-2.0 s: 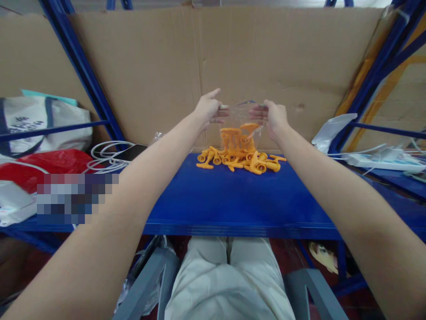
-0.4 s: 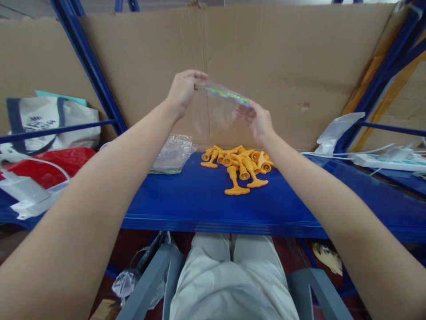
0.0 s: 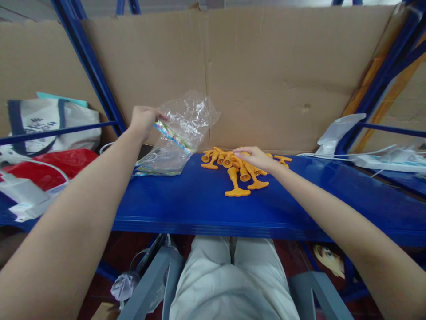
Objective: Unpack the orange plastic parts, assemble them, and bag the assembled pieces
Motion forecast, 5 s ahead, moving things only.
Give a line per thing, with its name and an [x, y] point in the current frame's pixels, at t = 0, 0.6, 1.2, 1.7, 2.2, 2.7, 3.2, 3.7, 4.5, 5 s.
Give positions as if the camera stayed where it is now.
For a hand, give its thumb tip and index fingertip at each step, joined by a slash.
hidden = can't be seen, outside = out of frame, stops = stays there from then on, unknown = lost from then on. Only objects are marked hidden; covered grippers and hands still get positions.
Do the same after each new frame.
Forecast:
clear plastic zip bag: [188, 122] [178, 152] [170, 150] stops
left hand: [159, 118]/[165, 113] [174, 157]/[160, 149] [189, 163]/[192, 153] [196, 160]/[192, 152] [220, 138]/[225, 133] [233, 158]/[236, 157] stops
right hand: [231, 154]/[229, 154] [227, 176]/[226, 163] [228, 172]/[221, 166] [234, 176]/[222, 174] [234, 160]/[232, 159] [241, 159]/[236, 156] [240, 161]/[236, 159] [239, 160]/[238, 158] stops

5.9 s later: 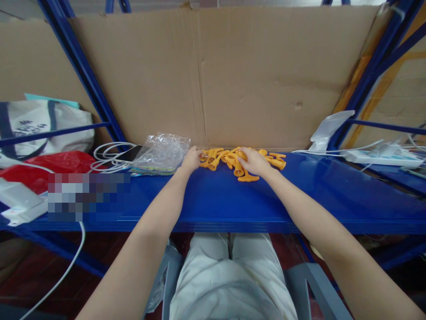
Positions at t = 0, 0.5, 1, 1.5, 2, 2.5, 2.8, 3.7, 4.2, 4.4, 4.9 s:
orange T-shaped plastic part: [202, 157] [201, 156] [201, 156] [202, 156] [195, 154] [199, 156] [196, 156] [193, 155] stops
orange T-shaped plastic part: hidden hidden hidden hidden hidden hidden hidden hidden [239, 159] [240, 158] [286, 134]
left hand: [199, 156]/[204, 156] [196, 158]/[199, 158] [198, 162]/[199, 160] [200, 162]/[201, 162] [199, 161]/[194, 159] [201, 161]/[202, 153] [205, 160]/[205, 156] [194, 165]/[193, 162] [195, 163]/[195, 160] stops
right hand: [239, 157]/[236, 152] [237, 160]/[233, 155] [235, 161]/[232, 155] [235, 162]/[232, 157] [235, 162]/[232, 156] [235, 162]/[231, 157] [235, 162]/[231, 158] [235, 162]/[232, 158] [234, 162]/[232, 159] [235, 159]/[232, 155] [279, 133]/[284, 126]

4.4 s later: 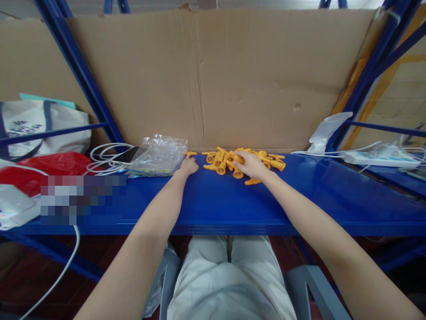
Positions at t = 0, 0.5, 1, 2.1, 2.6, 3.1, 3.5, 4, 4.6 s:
orange T-shaped plastic part: [238, 159] [284, 135] [300, 153] [293, 154] [290, 155] [279, 154] [278, 153] [284, 151] [272, 150]
left hand: [194, 164]/[194, 161] [194, 162]/[195, 159] [192, 163]/[193, 159] [194, 162]/[191, 157] [195, 162]/[194, 160] [219, 160]/[221, 155] [218, 158]/[218, 164] [215, 157]/[212, 165] [214, 158]/[212, 165]
right hand: [233, 161]/[230, 156] [278, 134]/[283, 128] [297, 151]/[301, 150] [290, 152]/[293, 150] [286, 153]/[288, 151] [273, 156]/[274, 157] [272, 156]/[273, 157] [278, 153]/[278, 155] [268, 153]/[270, 155]

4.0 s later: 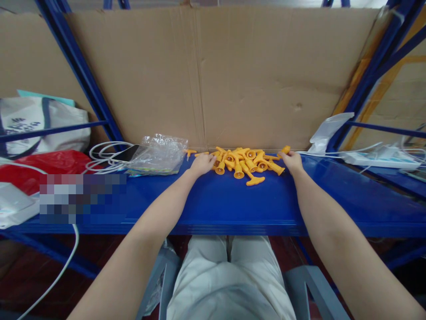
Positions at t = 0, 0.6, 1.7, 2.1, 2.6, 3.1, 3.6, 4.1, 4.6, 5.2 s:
orange T-shaped plastic part: [285, 151] [272, 150] [267, 151] stops
orange T-shaped plastic part: hidden hidden [276, 168] [276, 168] [276, 168] [274, 167] [257, 141] [231, 155] [230, 156] [227, 156]
left hand: [215, 157]/[213, 164] [214, 157]/[213, 164] [214, 157]/[213, 164] [214, 158]/[213, 166] [214, 157]/[215, 164] [215, 157]/[216, 163] [217, 154]/[220, 140] [227, 160]/[229, 143] [222, 160]/[224, 144] [221, 162]/[226, 154]
right hand: [278, 153]/[279, 155] [268, 153]/[270, 154] [270, 156]/[267, 158] [275, 158]/[273, 156] [265, 160]/[270, 163] [267, 161]/[270, 164] [261, 148]/[262, 145] [230, 161]/[236, 158] [231, 160]/[236, 163] [232, 159]/[233, 156]

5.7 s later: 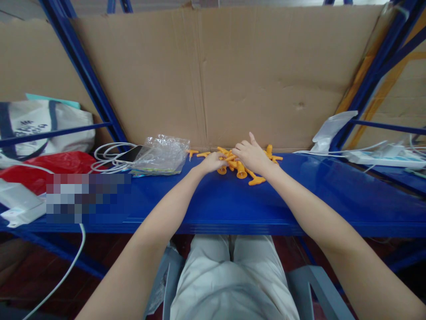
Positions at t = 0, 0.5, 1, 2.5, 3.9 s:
orange T-shaped plastic part: [227, 157] [223, 155] [219, 164] [219, 163] [210, 161]
orange T-shaped plastic part: hidden hidden hidden [237, 158] [295, 152]
left hand: [226, 165]/[228, 163] [221, 160]/[221, 147] [222, 161]/[225, 161] [223, 164]/[222, 163] [216, 158]/[216, 157]
right hand: [238, 153]/[233, 156] [238, 157]/[235, 156] [238, 153]/[233, 155] [238, 159]/[233, 156] [285, 155]/[290, 149]

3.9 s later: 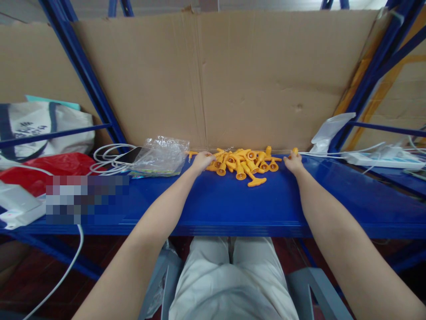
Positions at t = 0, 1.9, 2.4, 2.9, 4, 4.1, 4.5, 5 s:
orange T-shaped plastic part: [210, 162] [194, 152] [193, 154] [194, 153] [201, 153] stops
orange T-shaped plastic part: [294, 153] [275, 152] stops
left hand: [215, 160]/[215, 158] [197, 158]/[200, 151] [200, 161]/[198, 154] [195, 162]/[198, 160] [200, 162]/[198, 158] [200, 162]/[197, 159] [201, 162]/[197, 158] [206, 163]/[212, 157]
right hand: [284, 156]/[289, 150] [277, 154]/[276, 158] stops

